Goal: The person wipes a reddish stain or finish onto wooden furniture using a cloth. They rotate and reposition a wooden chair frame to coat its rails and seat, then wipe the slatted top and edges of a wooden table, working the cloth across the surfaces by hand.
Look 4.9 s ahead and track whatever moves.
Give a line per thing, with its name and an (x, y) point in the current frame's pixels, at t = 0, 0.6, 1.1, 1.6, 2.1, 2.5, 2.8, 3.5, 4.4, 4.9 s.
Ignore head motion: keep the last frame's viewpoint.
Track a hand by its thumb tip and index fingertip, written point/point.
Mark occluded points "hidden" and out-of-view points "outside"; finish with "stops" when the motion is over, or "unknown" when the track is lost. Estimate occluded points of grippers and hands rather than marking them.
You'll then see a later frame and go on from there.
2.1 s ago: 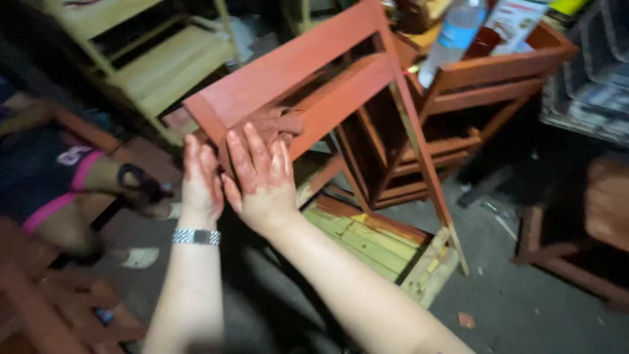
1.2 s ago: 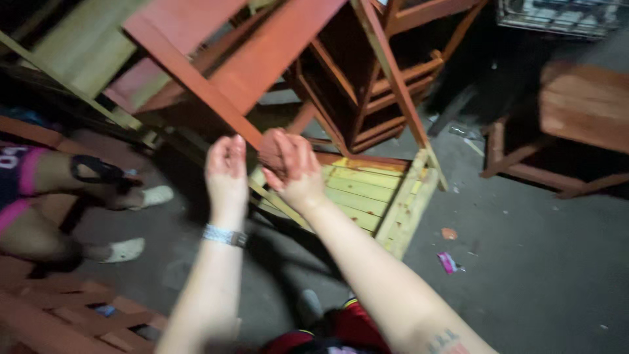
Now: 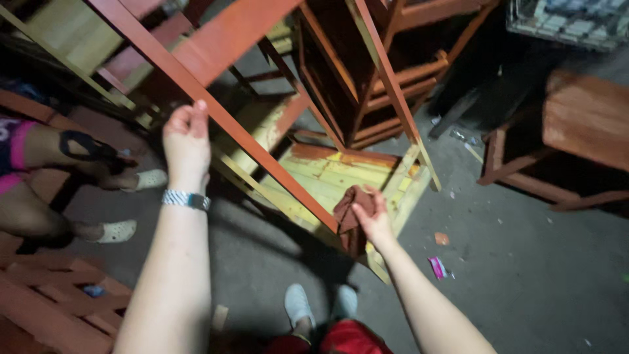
reddish-brown staining cloth: (352, 211) (242, 117) (259, 123) (276, 131) (285, 132) (271, 125) (278, 139) (276, 132) (287, 146) (296, 170)
left hand: (203, 103)/(208, 122) (188, 111)/(227, 122) (207, 113)/(242, 124) (251, 145)/(252, 135) (268, 148)/(265, 127) (256, 140)/(253, 122) (251, 135)/(253, 125) (254, 132)/(261, 127) (272, 153)/(270, 146) (286, 173)/(283, 168)
right hand: (354, 206)/(365, 188) (233, 144)/(260, 75) (248, 139)/(276, 86) (266, 141)/(283, 101) (268, 130)/(274, 113) (258, 137)/(263, 111) (261, 132)/(263, 120) (263, 130)/(262, 127) (279, 150)/(279, 146) (293, 172)/(293, 167)

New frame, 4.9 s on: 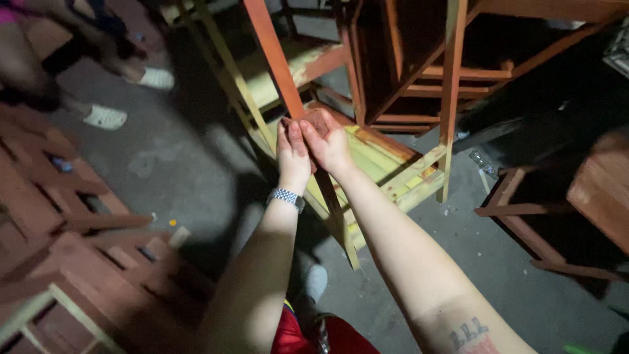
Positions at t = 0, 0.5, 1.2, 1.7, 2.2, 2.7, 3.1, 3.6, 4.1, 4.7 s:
reddish-brown staining cloth: (307, 126) (307, 157) (320, 192) (323, 202) (327, 211) (335, 219) (326, 198) (331, 211) (337, 228) (337, 224)
left hand: (295, 125)/(294, 119) (300, 159)/(295, 152) (308, 193)/(304, 184) (308, 199)/(303, 192) (320, 208)/(318, 199) (337, 222)/(329, 210) (327, 199)/(321, 192) (276, 155)/(272, 142) (276, 116)/(276, 105) (273, 103)/(283, 102)
right hand: (303, 126)/(305, 122) (307, 159)/(308, 152) (316, 195)/(319, 179) (316, 201)/(320, 182) (323, 219)/(327, 192) (334, 235)/(330, 205) (322, 213)/(318, 191) (331, 224)/(322, 200) (343, 237)/(329, 214) (339, 230)/(329, 208)

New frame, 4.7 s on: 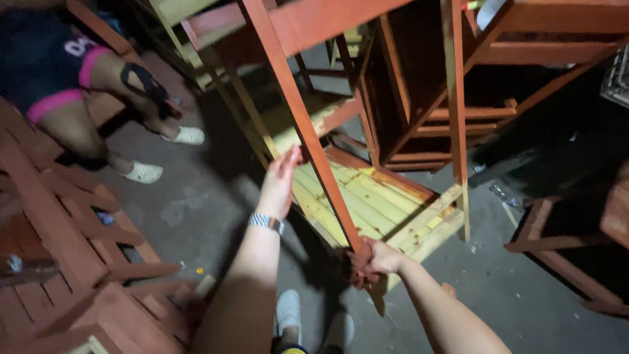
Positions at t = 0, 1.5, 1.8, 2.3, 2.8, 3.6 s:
reddish-brown staining cloth: (361, 265) (360, 269) (350, 258) (358, 266) (360, 261) (355, 253)
left hand: (294, 152)/(302, 149) (310, 156)/(307, 168) (304, 147)/(307, 154) (316, 162)/(313, 174) stops
right hand: (363, 272)/(351, 248) (357, 277)/(355, 252) (350, 269)/(354, 243) (356, 248)/(351, 226) (359, 280)/(364, 235) (351, 267)/(354, 237)

